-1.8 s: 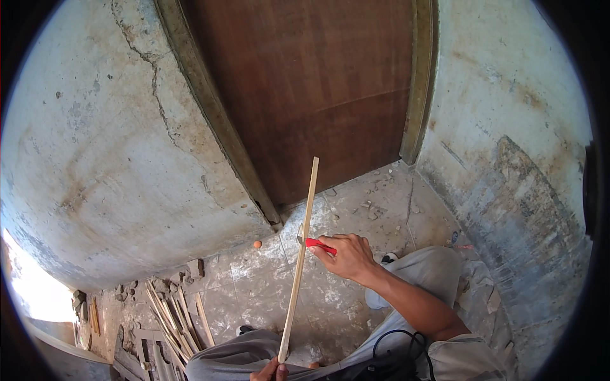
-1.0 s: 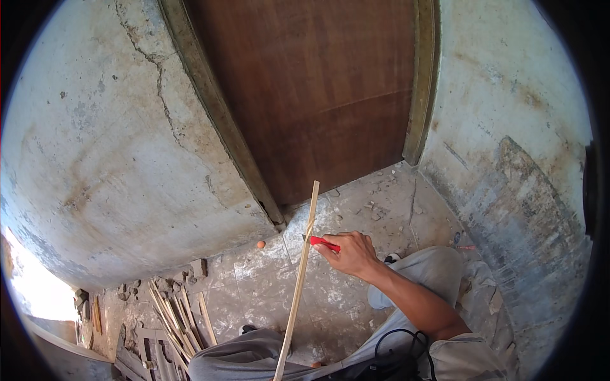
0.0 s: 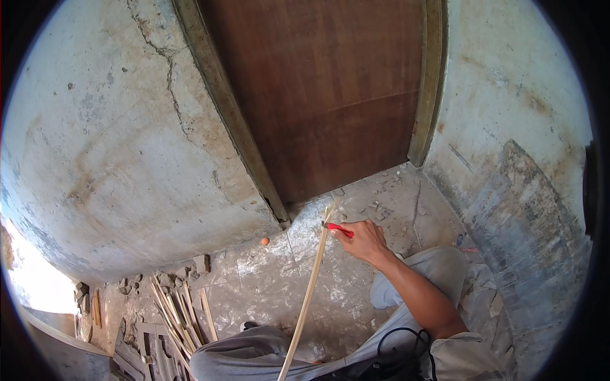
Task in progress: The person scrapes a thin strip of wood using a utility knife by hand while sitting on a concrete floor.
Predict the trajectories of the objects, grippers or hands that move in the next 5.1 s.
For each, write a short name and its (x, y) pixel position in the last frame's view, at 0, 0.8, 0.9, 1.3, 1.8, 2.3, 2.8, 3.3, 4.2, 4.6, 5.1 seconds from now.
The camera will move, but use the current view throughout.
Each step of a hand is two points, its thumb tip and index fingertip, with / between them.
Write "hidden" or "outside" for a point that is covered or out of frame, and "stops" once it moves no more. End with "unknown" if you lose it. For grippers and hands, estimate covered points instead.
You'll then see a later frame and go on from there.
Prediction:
long thin wood strip: (310, 291) (289, 291) (291, 285) (314, 233) (328, 242) (299, 259) (297, 265) (294, 267) (292, 269) (285, 262) (297, 264)
red utility knife: (336, 228) (344, 217) (340, 218) (345, 231) (345, 236) (315, 263) (307, 282) (306, 282) (305, 279) (338, 235) (312, 276)
left hand: outside outside outside (288, 324)/(296, 330) (314, 307)/(320, 306) (296, 293)/(305, 290) (295, 295)/(304, 292) (294, 297)/(302, 297) (294, 297)/(301, 298) (286, 298)/(295, 299) (292, 299)/(302, 299)
right hand: (334, 233)/(340, 230) (342, 220)/(347, 223) (339, 221)/(341, 226) (331, 230)/(327, 239) (326, 242)/(326, 245) (313, 269)/(314, 257) (309, 289)/(311, 276) (306, 289)/(311, 277) (305, 283)/(310, 275) (334, 237)/(336, 232) (310, 283)/(312, 273)

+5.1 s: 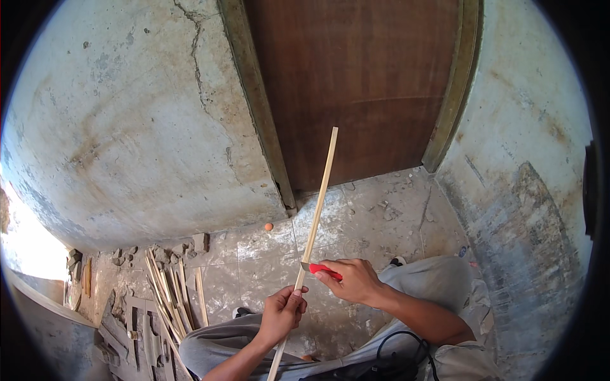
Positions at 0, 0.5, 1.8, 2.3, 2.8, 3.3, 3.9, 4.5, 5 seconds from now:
long thin wood strip: (307, 255) (307, 255) (313, 264) (314, 264) (327, 265) (323, 266) (318, 286) (302, 298) (289, 285)
red utility knife: (321, 270) (318, 276) (330, 260) (332, 255) (358, 223) (354, 222) (358, 220) (365, 219) (340, 229)
left hand: (298, 291)/(307, 292) (296, 290)/(309, 293) (298, 297)/(309, 306) (301, 300)/(309, 307) (305, 311)/(314, 319) (285, 332)/(292, 344) (270, 370)/(278, 379) outside (261, 370)/(271, 375)
right hand: (319, 276)/(322, 267) (318, 283)/(322, 272) (329, 267)/(335, 260) (332, 258)/(338, 253) (358, 226)/(361, 224) (355, 225)/(358, 223) (358, 224)/(362, 222) (361, 223)/(368, 229) (341, 233)/(341, 232)

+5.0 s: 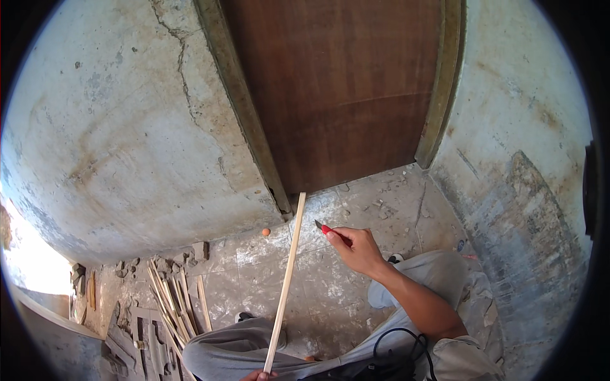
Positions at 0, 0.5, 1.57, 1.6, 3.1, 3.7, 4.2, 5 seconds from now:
long thin wood strip: (285, 288) (308, 278) (301, 300) (301, 300) (302, 258) (297, 265) (295, 267) (299, 263)
red utility knife: (330, 231) (359, 216) (336, 238) (338, 238) (310, 274) stops
left hand: (261, 371)/(272, 376) (272, 369)/(281, 371) outside outside (294, 292)/(303, 294) (293, 294)/(301, 300) stops
right hand: (330, 235)/(331, 234) (356, 219)/(356, 218) (337, 242)/(342, 237) (343, 236)/(347, 233) (309, 280)/(312, 272) (309, 281)/(315, 273) (308, 279)/(313, 272) (308, 279)/(310, 270)

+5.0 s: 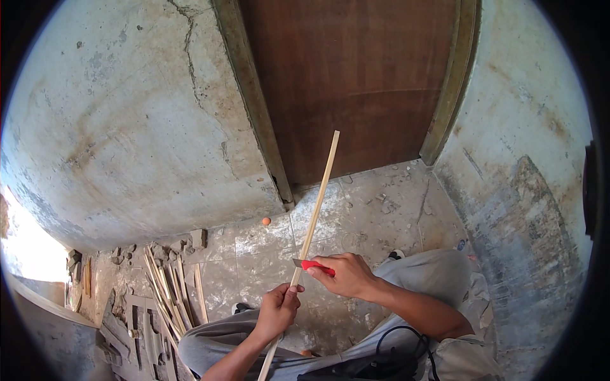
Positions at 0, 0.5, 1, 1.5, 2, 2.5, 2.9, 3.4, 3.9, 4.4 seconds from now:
long thin wood strip: (303, 255) (304, 255) (307, 256) (307, 260) (312, 260) (310, 268) (306, 276) (310, 282) (303, 292) (299, 297)
red utility knife: (313, 266) (315, 267) (315, 267) (320, 255) (330, 235) (334, 229) (329, 234) (340, 222) (335, 225) (331, 234)
left hand: (295, 287)/(303, 292) (298, 290)/(299, 291) (298, 292)/(300, 292) (300, 298)/(300, 298) (300, 304)/(301, 304) (284, 334)/(286, 334) (283, 350)/(285, 351) (277, 370)/(279, 367) outside/(271, 380) outside
right hand: (312, 272)/(314, 263) (314, 272)/(318, 264) (314, 273)/(321, 269) (319, 261)/(325, 254) (329, 241)/(337, 238) (334, 234)/(340, 234) (329, 239)/(336, 240) (339, 226)/(345, 230) (335, 229)/(342, 232) (331, 237)/(339, 240)

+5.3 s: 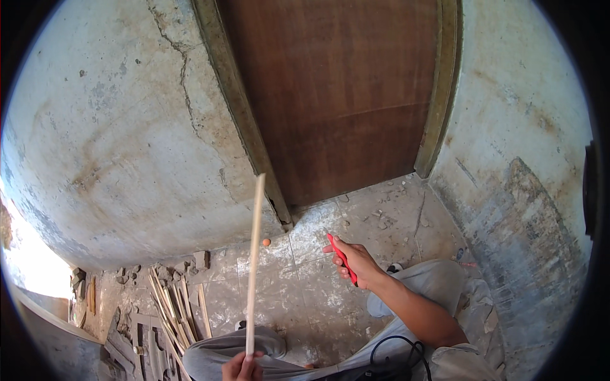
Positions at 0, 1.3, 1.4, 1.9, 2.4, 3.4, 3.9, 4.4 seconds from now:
long thin wood strip: (253, 276) (292, 268) (292, 268) (301, 273) (310, 276) stops
red utility knife: (340, 255) (333, 251) (331, 250) (336, 262) (325, 271) (316, 276) (314, 285) (313, 287)
left hand: (252, 356)/(259, 364) (285, 300)/(296, 304) (287, 301)/(297, 304) (302, 305)/(306, 305) (309, 307)/(313, 306) (302, 304)/(304, 303) (306, 302)/(313, 302) (302, 307)/(303, 306)
right hand: (337, 238)/(325, 252) (332, 252)/(325, 261) (331, 253)/(323, 263) (319, 270)/(318, 270) (312, 282)/(312, 277) (317, 279)/(315, 271) (318, 290)/(318, 280) (316, 293)/(318, 284)

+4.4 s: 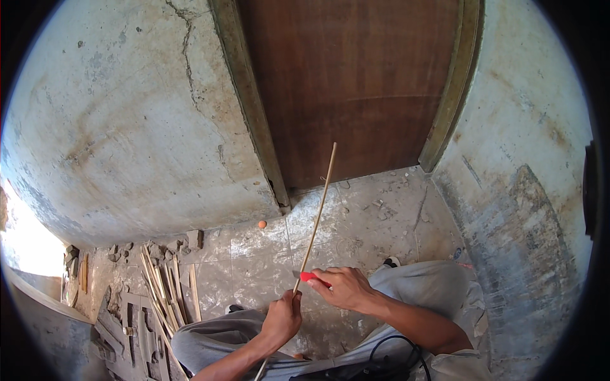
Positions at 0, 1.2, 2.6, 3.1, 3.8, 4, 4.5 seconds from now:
long thin wood strip: (304, 263) (303, 272) (301, 304) (274, 302) (295, 251) (298, 254) (297, 260)
red utility knife: (310, 277) (326, 244) (335, 232) (348, 222) (324, 244) (317, 256) (311, 268)
left hand: (297, 297)/(298, 296) (290, 315)/(287, 316) outside outside (286, 285)/(292, 292) (291, 281)/(297, 283) (291, 287)/(292, 285)
right hand: (312, 284)/(315, 274) (326, 250)/(330, 247) (336, 236)/(339, 235) (346, 225)/(349, 228) (326, 246)/(327, 239) (316, 262)/(317, 255) (309, 274)/(311, 266)

